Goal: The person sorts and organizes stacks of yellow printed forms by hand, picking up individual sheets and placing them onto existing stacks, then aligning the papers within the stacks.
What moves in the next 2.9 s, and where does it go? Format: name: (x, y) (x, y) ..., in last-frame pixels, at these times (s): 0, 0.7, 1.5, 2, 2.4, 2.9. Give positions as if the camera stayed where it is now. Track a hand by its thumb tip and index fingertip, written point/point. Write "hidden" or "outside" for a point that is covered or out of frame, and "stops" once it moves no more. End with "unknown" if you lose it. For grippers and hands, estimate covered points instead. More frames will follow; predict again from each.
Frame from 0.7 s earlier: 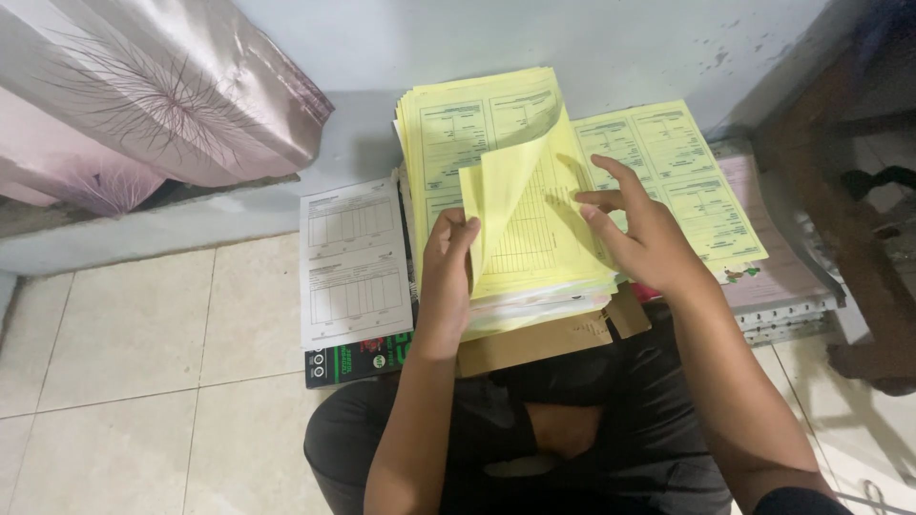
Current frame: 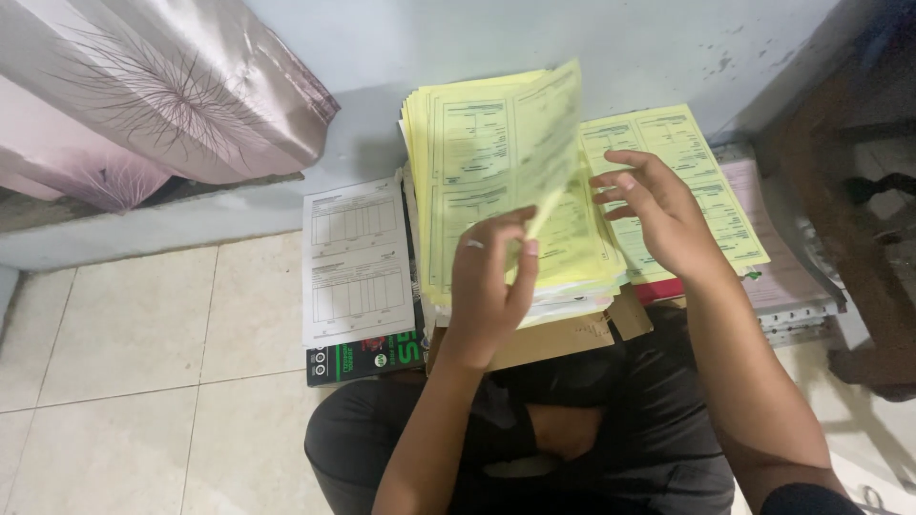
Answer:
yellow printed form sheet: (512, 169) (658, 213) (666, 189) (662, 189) stops
left hand: (534, 241)/(532, 232) (589, 251)/(584, 215) (549, 227)/(536, 191) stops
right hand: (625, 176)/(609, 157) (708, 193)/(713, 175) (717, 160)/(719, 139) (720, 153)/(730, 130) (717, 213)/(739, 182) (699, 280)/(725, 210)

